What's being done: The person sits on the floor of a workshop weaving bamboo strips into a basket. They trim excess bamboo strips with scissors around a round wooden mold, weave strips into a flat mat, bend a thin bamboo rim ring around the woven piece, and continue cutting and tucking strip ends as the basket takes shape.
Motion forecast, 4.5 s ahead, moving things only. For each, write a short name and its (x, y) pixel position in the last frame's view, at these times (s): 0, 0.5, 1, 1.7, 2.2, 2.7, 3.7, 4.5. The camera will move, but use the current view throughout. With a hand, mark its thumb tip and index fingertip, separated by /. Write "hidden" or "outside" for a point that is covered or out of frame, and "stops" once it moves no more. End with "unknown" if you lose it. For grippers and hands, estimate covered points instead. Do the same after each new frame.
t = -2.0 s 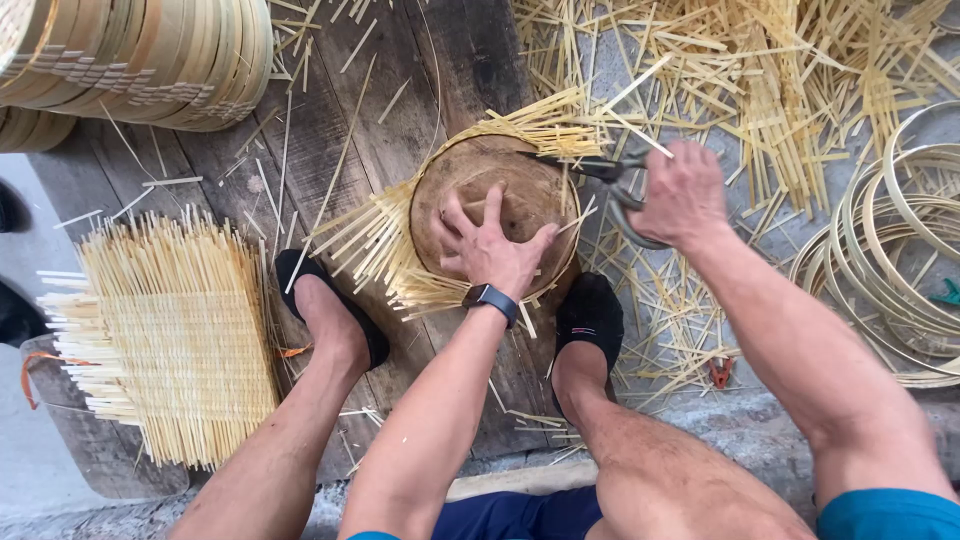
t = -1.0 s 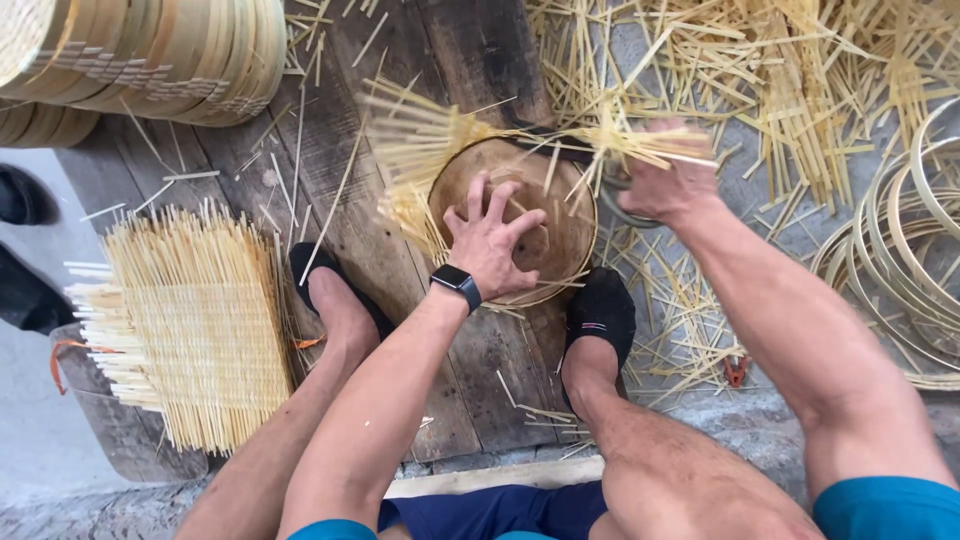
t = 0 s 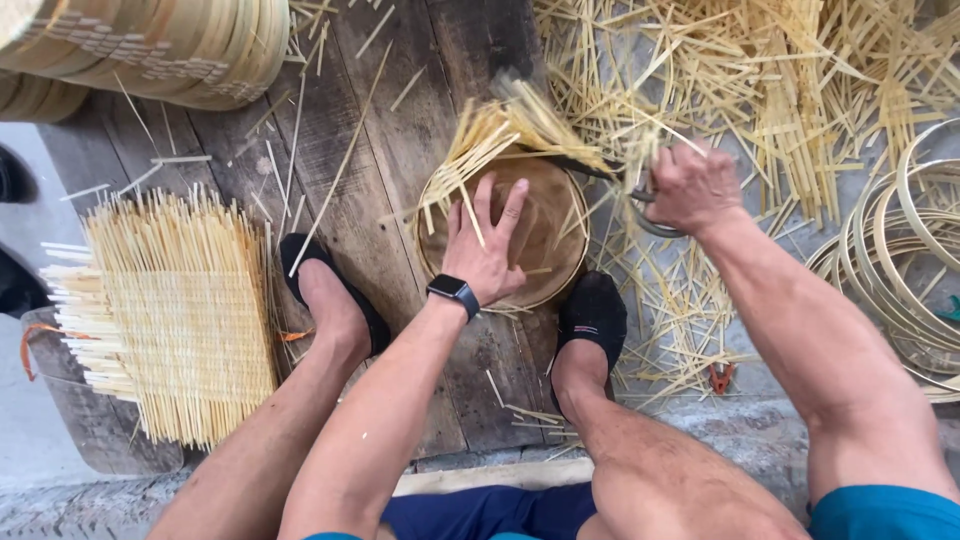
large metal scissors: (621, 179) (631, 178) (629, 179) (625, 203) (632, 198) (627, 196) (721, 157) (721, 157)
left hand: (516, 267)/(518, 173) (512, 262)/(508, 173) (553, 244)/(507, 177) (546, 264)/(530, 204) (522, 286)/(535, 221) (533, 268)/(526, 211) (517, 145)/(508, 132) (533, 142)/(516, 146)
right hand: (652, 178)/(671, 170) (645, 175)/(668, 180) (657, 184)/(674, 176) (628, 177)/(650, 152) (654, 177)/(665, 175) (636, 176)/(660, 173) (624, 258)/(638, 240) (583, 218)/(590, 226)

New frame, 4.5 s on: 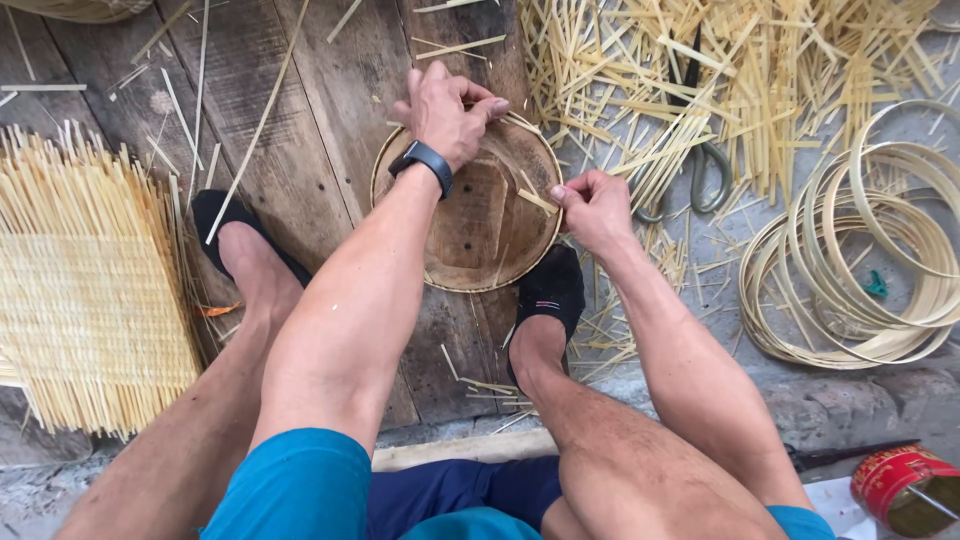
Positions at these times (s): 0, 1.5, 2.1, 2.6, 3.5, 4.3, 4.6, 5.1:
round wooden mold: (468, 201) (469, 169) (499, 142) (534, 178) (679, 187) (688, 189) (684, 201) (463, 193)
round woven bamboo tray: (468, 201) (473, 165) (482, 117) (450, 136) (452, 123) outside outside hidden
left hand: (508, 105)/(489, 107) (422, 238)/(432, 233) (431, 232)/(408, 159) (385, 153)/(388, 100) (406, 240)/(432, 212) outside outside (394, 168)/(379, 140)
right hand: (554, 190)/(560, 199) (544, 213)/(540, 214) (516, 174)/(553, 126) (578, 186)/(563, 143) (661, 186)/(745, 140) (668, 180)/(767, 134) (670, 189)/(768, 139) (595, 166)/(540, 136)

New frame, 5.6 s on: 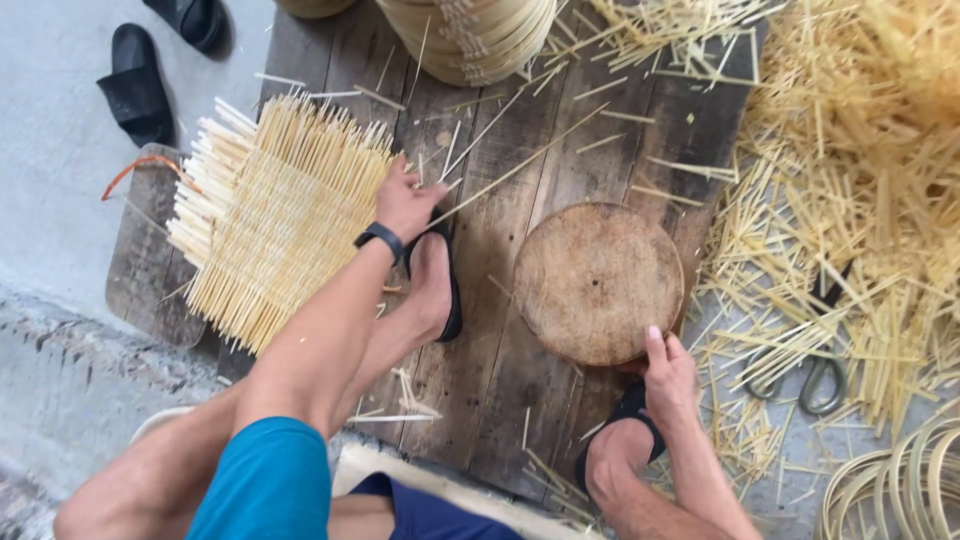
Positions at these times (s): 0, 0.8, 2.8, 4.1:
round wooden mold: (598, 283) (627, 285) (627, 285) hidden
tall stack of bamboo trays: (468, 36) outside outside outside
woven bamboo mat: (288, 222) (288, 222) hidden (623, 273)
left hand: (442, 195)/(394, 153) (518, 39)/(426, 19) unknown
right hand: (651, 333)/(635, 334) (667, 449)/(666, 444) (715, 374)/(709, 377) (659, 328)/(712, 305)

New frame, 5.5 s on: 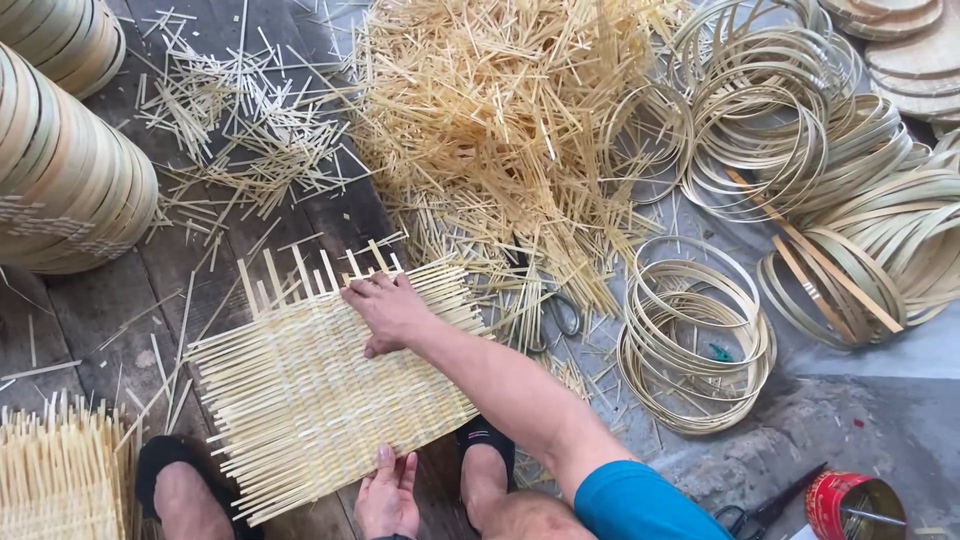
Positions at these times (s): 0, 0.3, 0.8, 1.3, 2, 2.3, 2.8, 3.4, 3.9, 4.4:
woven bamboo mat: (338, 382) (350, 384) (350, 370) (348, 359) stops
thin bamboo rim ring: hidden hidden (710, 321) (601, 312) (492, 247) (496, 253) (494, 318) (468, 529) (358, 310) (380, 411)
left hand: (383, 451)/(384, 449) (384, 448)/(383, 449) (397, 445)/(403, 446) (435, 480)/(428, 478) (439, 487)/(433, 483) (445, 484)/(436, 480) (424, 376)/(396, 334) (309, 363)/(373, 452) (190, 404)/(245, 392) (233, 377)/(238, 412)
right hand: (369, 358)/(344, 286) (416, 319)/(430, 271) (636, 380)/(652, 368) (655, 340)/(648, 338) (539, 318)/(546, 292) (541, 292)/(542, 299) (569, 313)/(561, 301) (365, 464)/(344, 454) (487, 281)/(462, 299) (437, 321)/(435, 350)

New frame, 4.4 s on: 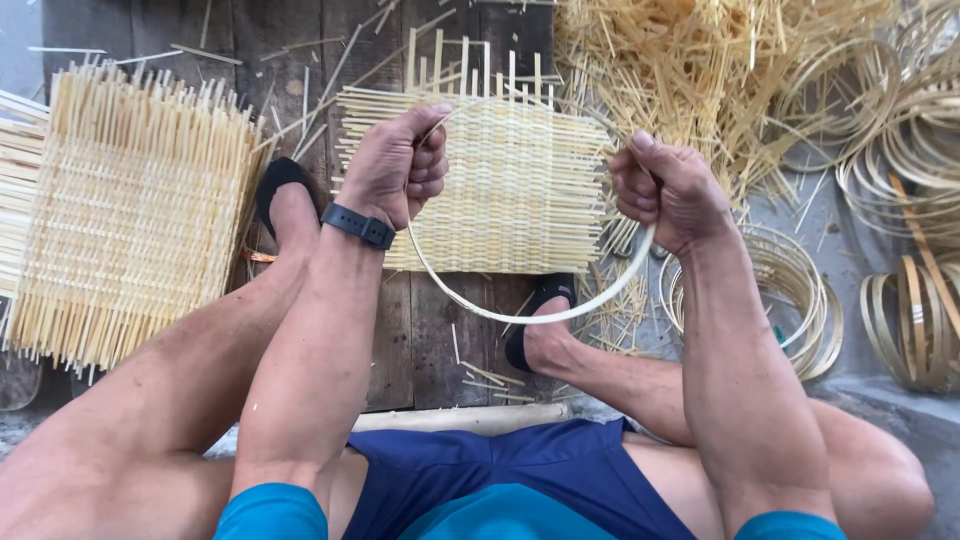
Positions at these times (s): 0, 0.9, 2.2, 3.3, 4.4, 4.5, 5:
thin bamboo rim ring: (528, 210) (467, 173) (479, 198) (481, 186) (482, 188) (472, 192) (473, 203)
left hand: (439, 103)/(429, 139) (390, 170)/(381, 162) (400, 193)/(394, 185) (461, 115)/(447, 129) (470, 100)/(455, 120) (469, 107)/(452, 124) (486, 111)/(466, 138)
right hand: (640, 137)/(618, 168) (542, 169)/(547, 152) (558, 195)/(565, 186) (460, 257)/(446, 213) (492, 108)/(493, 114) (492, 109)/(494, 114) (534, 124)/(531, 150)

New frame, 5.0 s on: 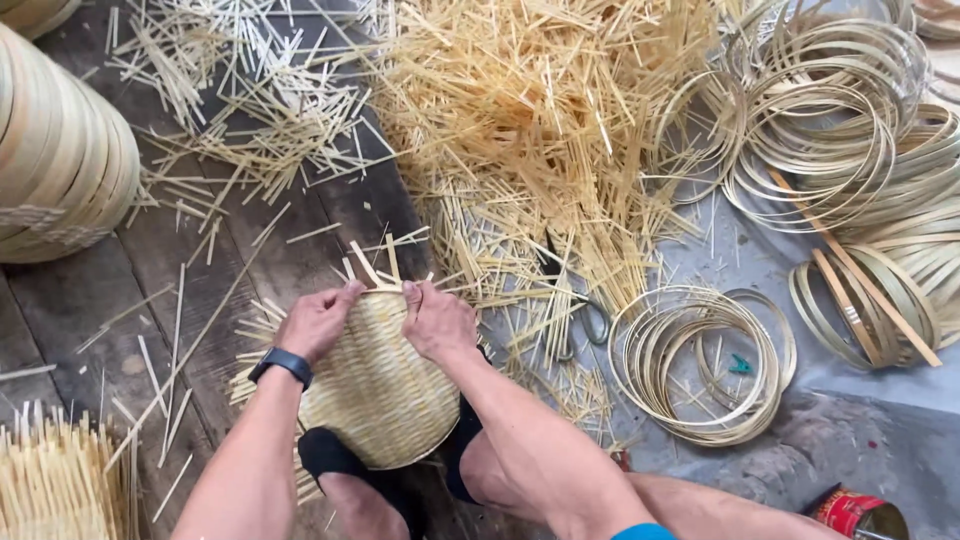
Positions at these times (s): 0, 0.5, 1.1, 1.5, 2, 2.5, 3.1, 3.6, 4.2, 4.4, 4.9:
large metal scissors: (569, 297) (569, 297) (569, 297) (569, 297) (569, 297) (569, 297) (569, 297) (570, 300) (577, 338) (581, 346) (564, 271)
round wooden mold: hidden hidden hidden hidden hidden (394, 327) (401, 391) (391, 366) (385, 354) (383, 347) (379, 366)
woven bamboo mat: (378, 378) (382, 384) (377, 388) (379, 388) (386, 380) (372, 298) (400, 387) (395, 363) (389, 354) (386, 350) (378, 367)
thin bamboo rim ring: (379, 378) (384, 387) (378, 389) (382, 391) (386, 382) (381, 312) (401, 391) (391, 366) (385, 354) (383, 347) (379, 366)
left hand: (356, 282)/(350, 307) (355, 295)/(343, 318) (355, 290)/(348, 313) (294, 309)/(293, 308) (292, 321)/(299, 348) (373, 321)/(327, 309) (401, 419)/(394, 363) (426, 412)/(406, 334) (427, 372)/(388, 312) (418, 371)/(378, 317) (413, 395)/(375, 330)
right hand: (408, 281)/(419, 298) (389, 291)/(411, 289) (409, 289)/(420, 315) (330, 299)/(345, 295) (342, 304)/(352, 294) (642, 267)/(651, 272) (559, 338)/(576, 311) (565, 338)/(588, 306) (554, 383)/(552, 364) (565, 376)/(554, 386) (552, 304)/(568, 308)

